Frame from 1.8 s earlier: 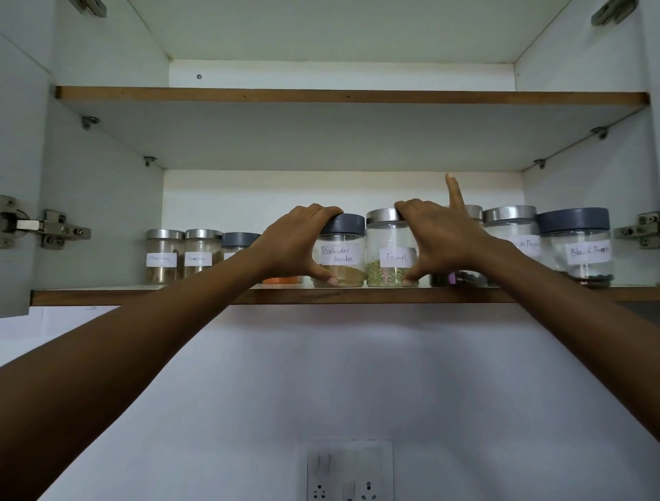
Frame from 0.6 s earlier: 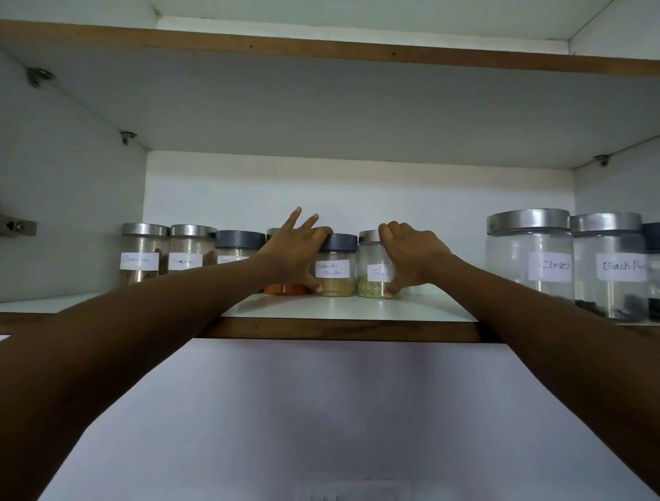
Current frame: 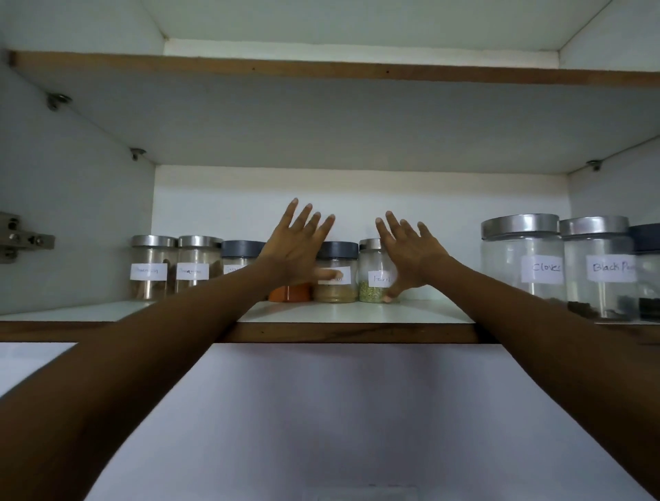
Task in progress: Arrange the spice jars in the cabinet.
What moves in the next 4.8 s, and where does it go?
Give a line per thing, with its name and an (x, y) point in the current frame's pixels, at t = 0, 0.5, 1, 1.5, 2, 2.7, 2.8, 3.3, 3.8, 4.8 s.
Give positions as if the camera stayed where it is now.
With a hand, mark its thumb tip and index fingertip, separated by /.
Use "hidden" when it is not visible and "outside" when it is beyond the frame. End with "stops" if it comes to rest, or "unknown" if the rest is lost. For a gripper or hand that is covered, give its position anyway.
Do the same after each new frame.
silver-lidded cloves jar: (524, 264) (524, 264) (524, 264) (533, 267) (512, 269) (453, 271) (448, 270) (441, 272) (449, 271) (449, 271)
silver-lidded black pepper jar: (599, 268) (599, 268) (600, 268) (601, 269) (575, 270) (494, 271) (487, 271) (470, 272) stops
left hand: (339, 271)/(329, 214) (322, 247)/(314, 252) (463, 265)/(472, 223) (545, 298)/(538, 198) (513, 301)/(506, 215) (443, 292)/(441, 235) (439, 290)/(438, 235) (429, 289)/(428, 236) (438, 284)/(430, 225) (607, 317)/(550, 297)
right hand: (384, 295)/(381, 219) (446, 270)/(434, 264) (582, 265)/(582, 226) (612, 307)/(604, 199) (581, 303)/(569, 208) (507, 297)/(490, 235) (502, 294)/(483, 236) (485, 292)/(463, 240) (483, 289)/(466, 223) outside

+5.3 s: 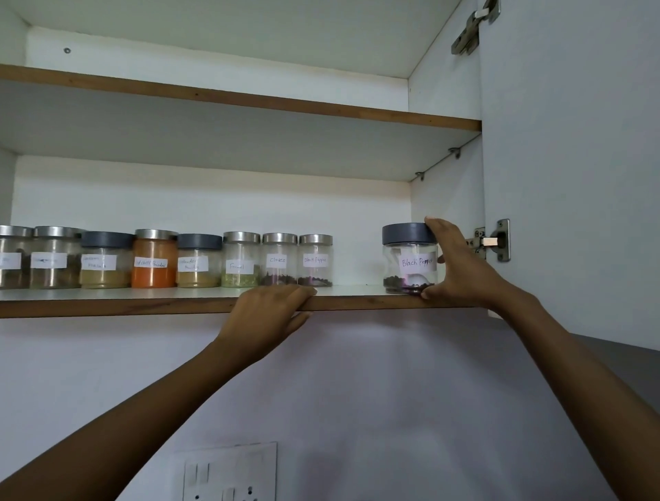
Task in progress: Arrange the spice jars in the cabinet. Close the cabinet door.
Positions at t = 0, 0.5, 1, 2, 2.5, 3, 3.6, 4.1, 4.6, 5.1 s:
grey-lidded black pepper jar: (410, 258) (382, 260) (361, 262) (354, 262) stops
left hand: (306, 315)/(308, 299) (329, 303)/(304, 305) (333, 306)/(310, 301) (336, 305)/(309, 302) (327, 316)/(314, 279) (287, 377)/(275, 311) outside unknown
right hand: (421, 295)/(425, 218) (396, 287)/(392, 228) (373, 280)/(370, 240) (360, 269)/(373, 225) (372, 282)/(377, 263) (359, 371)/(383, 314) outside/(331, 481) unknown

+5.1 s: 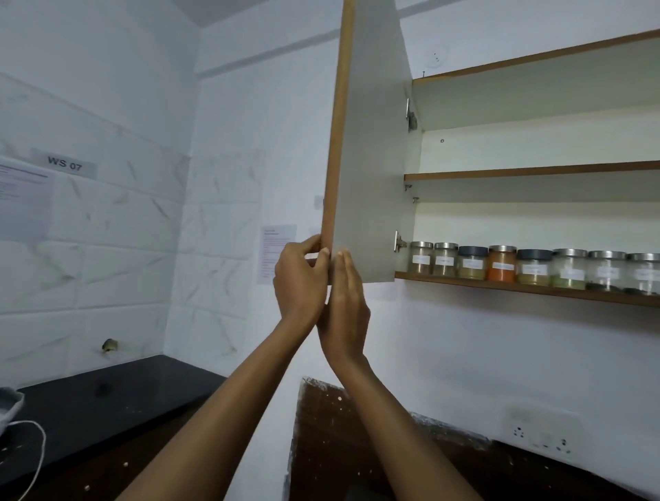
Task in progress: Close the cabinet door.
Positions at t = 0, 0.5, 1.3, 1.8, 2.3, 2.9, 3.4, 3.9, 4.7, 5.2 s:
wooden cabinet door with white inside: (366, 139) (447, 145) (490, 169) (503, 181) (486, 189) (474, 200) (602, 193) stops
left hand: (322, 246)/(323, 233) (474, 257)/(466, 243) (554, 285)/(548, 253) (582, 303)/(564, 262) (578, 314)/(556, 272) (567, 329)/(553, 272) (642, 323)/(640, 297) outside unknown
right hand: (316, 291)/(337, 254) (453, 285)/(474, 259) (567, 300)/(575, 284) (587, 299)/(607, 278) (566, 297)/(592, 277) (552, 301)/(584, 273) outside outside unknown

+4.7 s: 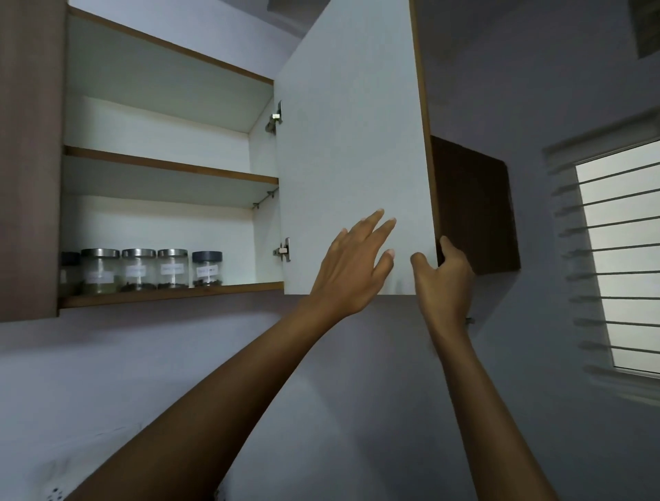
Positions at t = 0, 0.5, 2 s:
wooden cabinet door with white inside: (353, 150) (315, 152) (242, 169)
left hand: (391, 248)/(391, 215) (289, 241)/(317, 196) (63, 278)/(54, 243)
right hand: (415, 251)/(444, 234) (327, 261)/(347, 229) (56, 314)/(83, 275)

